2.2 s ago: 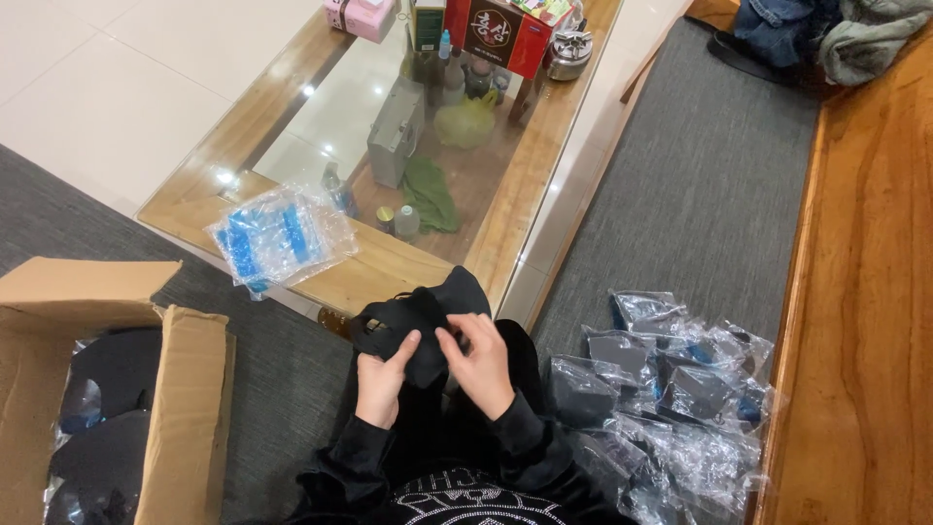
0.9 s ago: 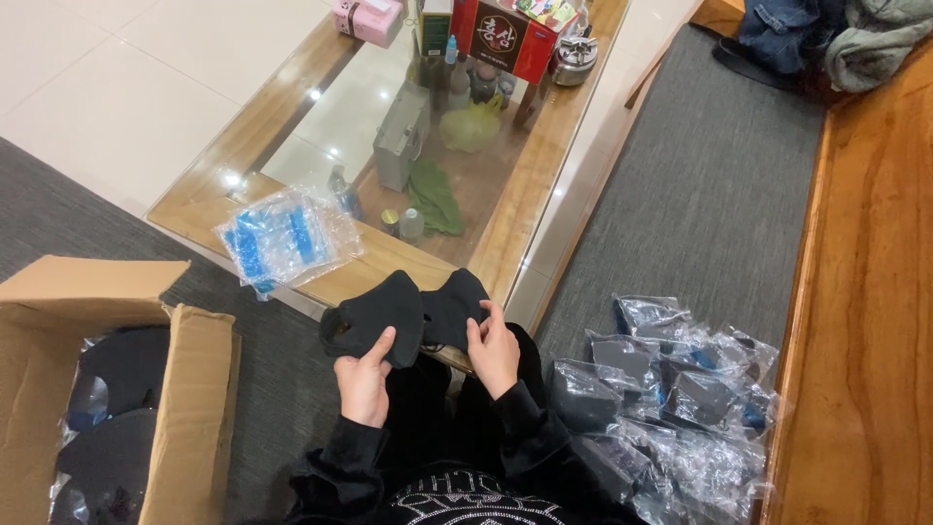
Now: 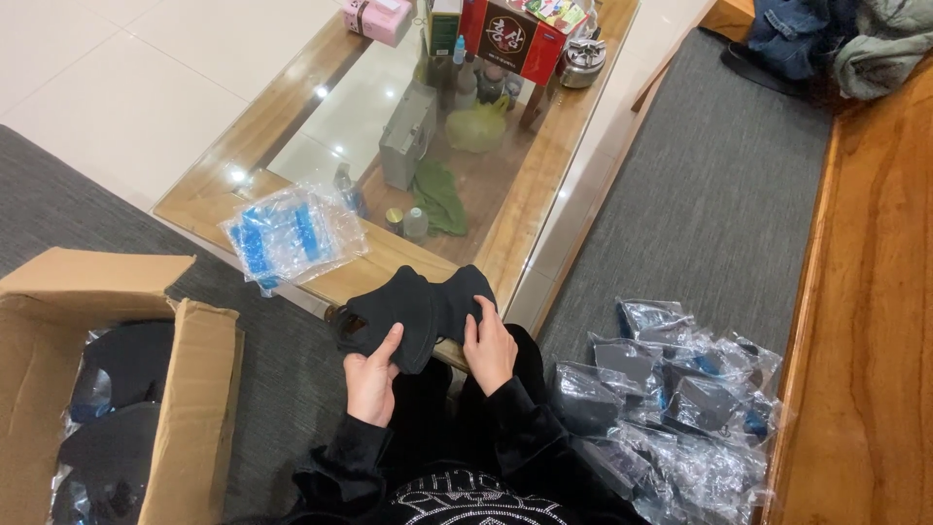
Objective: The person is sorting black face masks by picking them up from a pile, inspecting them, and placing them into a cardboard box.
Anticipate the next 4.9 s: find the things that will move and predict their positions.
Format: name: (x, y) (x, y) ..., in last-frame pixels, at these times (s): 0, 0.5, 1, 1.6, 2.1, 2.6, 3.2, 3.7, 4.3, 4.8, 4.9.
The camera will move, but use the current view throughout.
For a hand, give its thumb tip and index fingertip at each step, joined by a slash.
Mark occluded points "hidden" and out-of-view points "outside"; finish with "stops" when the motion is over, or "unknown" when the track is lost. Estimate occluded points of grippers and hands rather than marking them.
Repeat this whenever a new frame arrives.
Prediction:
stack of black face masks: (391, 319) (414, 338) (416, 353) (396, 337) (350, 314) (379, 316) (398, 323) (414, 341) (401, 347) (393, 339) (371, 328)
black face mask: hidden (431, 322) (429, 335) (411, 317) (467, 295) (462, 301) (464, 298) (465, 286) (465, 286) (465, 286) hidden
black face mask: hidden hidden hidden hidden hidden hidden hidden (431, 323) (415, 323) (433, 308) (442, 297)
left hand: (409, 325)/(393, 325) (432, 340)/(416, 336) (434, 351)/(426, 352) (416, 348)/(406, 343) (367, 317)/(348, 330) (394, 309)/(375, 331) (408, 322)/(384, 342) (435, 332)/(405, 346) (427, 335)/(408, 349) (417, 337)/(406, 337) (390, 330)/(371, 342)
right hand: (475, 317)/(478, 300) (482, 302)/(473, 291) (455, 315)/(455, 313) (443, 343)/(443, 342) (482, 318)/(479, 324) (482, 324)/(485, 327) (484, 318)/(487, 313) (482, 301)/(479, 294) (440, 337)/(447, 331) (463, 322)/(462, 317) (469, 315)/(464, 312)

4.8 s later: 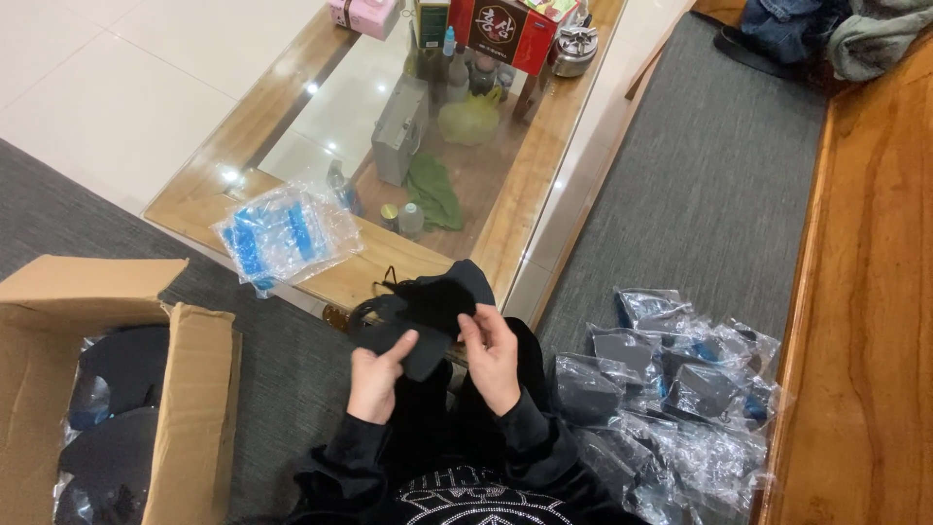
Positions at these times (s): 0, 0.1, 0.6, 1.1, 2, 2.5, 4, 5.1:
stack of black face masks: (394, 335) (372, 325) (369, 319) (388, 320) (424, 353) (407, 348) (378, 319) (410, 333)
black face mask: (433, 303) (442, 293) (451, 300) (457, 298) (461, 285) (461, 285) hidden hidden
black face mask: hidden hidden hidden hidden (435, 334) (415, 320) (457, 302) (463, 292)
left hand: (418, 334)/(407, 333) (390, 326)/(372, 339) (383, 315)/(365, 322) (393, 315)/(381, 336) (443, 338)/(430, 338) (420, 334)/(420, 347) (388, 322)/(385, 324) (405, 337)/(404, 365)
right hand: (463, 317)/(462, 312) (470, 310)/(465, 307) (471, 320)/(483, 302) (468, 323)/(472, 303) (472, 302)/(469, 293) (443, 337)/(450, 335) (474, 327)/(477, 306) (479, 312)/(476, 299)

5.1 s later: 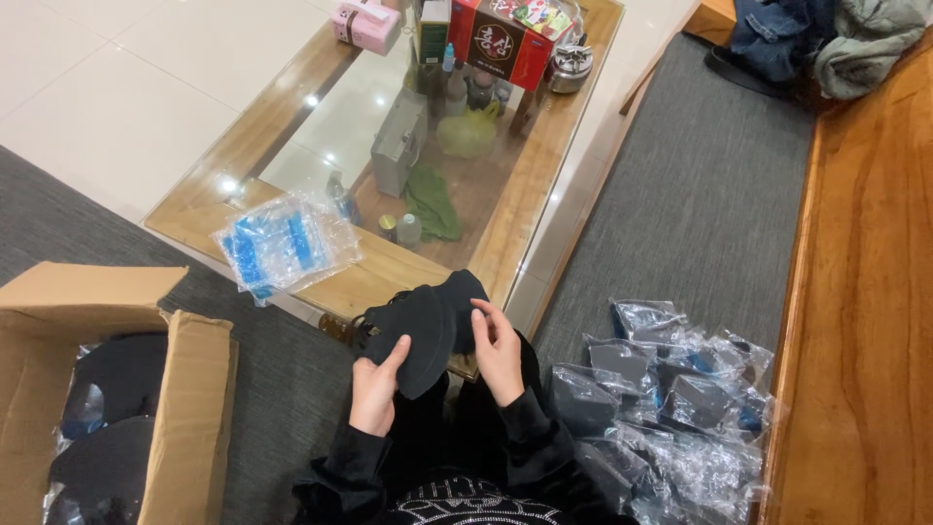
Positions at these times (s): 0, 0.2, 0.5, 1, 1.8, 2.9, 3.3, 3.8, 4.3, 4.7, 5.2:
stack of black face masks: (405, 338) (419, 355) (418, 360) (400, 347) (358, 328) (393, 332) (399, 335) (420, 358) (397, 345) (388, 344) (363, 329)
black face mask: hidden (432, 338) (428, 339) (411, 323) (449, 311) (458, 309) (462, 298) (462, 298) (462, 298) (462, 298) hidden
black face mask: hidden hidden hidden hidden hidden hidden hidden (432, 338) (409, 321) (430, 320) (448, 311)
left hand: (401, 342)/(399, 370) (422, 353)/(427, 350) (427, 355)/(422, 377) (420, 353)/(418, 363) (363, 338)/(361, 331) (385, 340)/(394, 356) (391, 341)/(389, 372) (425, 355)/(428, 362) (408, 342)/(415, 357) (399, 346)/(400, 348) (365, 338)/(370, 337)
right hand: (475, 317)/(472, 305) (460, 321)/(461, 305) (455, 329)/(462, 321) (439, 349)/(444, 343) (469, 332)/(479, 320) (465, 334)/(477, 307) (467, 333)/(477, 306) (455, 325)/(456, 313) (437, 353)/(441, 342) (457, 333)/(462, 320) (471, 327)/(483, 307)

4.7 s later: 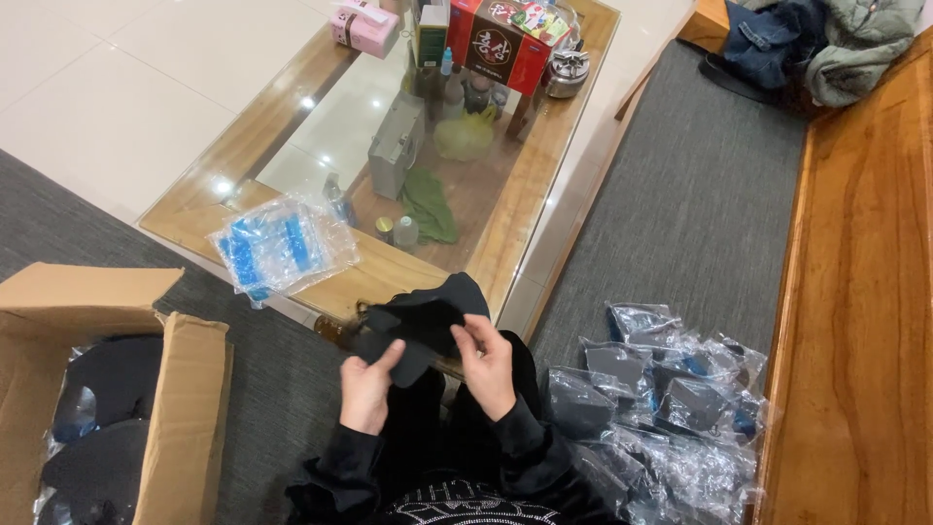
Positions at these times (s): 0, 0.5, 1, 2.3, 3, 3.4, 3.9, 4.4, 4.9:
stack of black face masks: (385, 344) (360, 329) (385, 330) (402, 360) (347, 334) (363, 334) (385, 335) (394, 335) (401, 344)
black face mask: (427, 321) (444, 312) (452, 309) (462, 302) hidden hidden hidden hidden hidden
black face mask: hidden hidden hidden (409, 324) (443, 308) (446, 312) (452, 309) (460, 302) (460, 302)
left hand: (395, 346)/(396, 348) (361, 339)/(367, 337) (378, 338)/(380, 367) (405, 346)/(412, 356) (350, 344)/(348, 336) (363, 343)/(364, 337) (380, 340)/(388, 347) (382, 339)/(397, 350) (395, 344)/(403, 358)
right hand: (454, 334)/(459, 320) (467, 328)/(480, 308) (465, 330)/(469, 307) (434, 350)/(438, 338) (468, 327)/(467, 320) (466, 329)/(479, 305) (463, 336)/(467, 308) stops

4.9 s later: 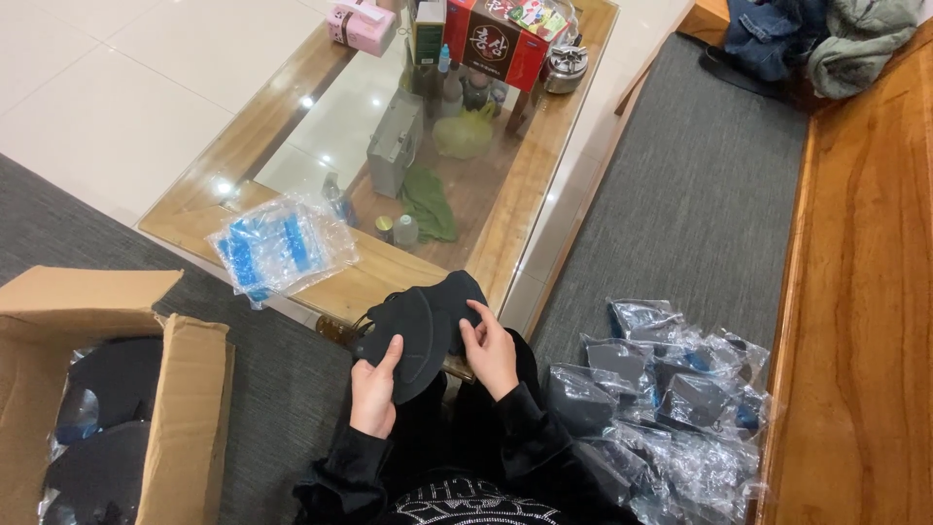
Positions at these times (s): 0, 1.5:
stack of black face masks: (401, 341) (405, 360)
left hand: (394, 341)/(403, 355) (415, 356)/(416, 346)
right hand: (465, 326)/(469, 306) (450, 334)/(451, 319)

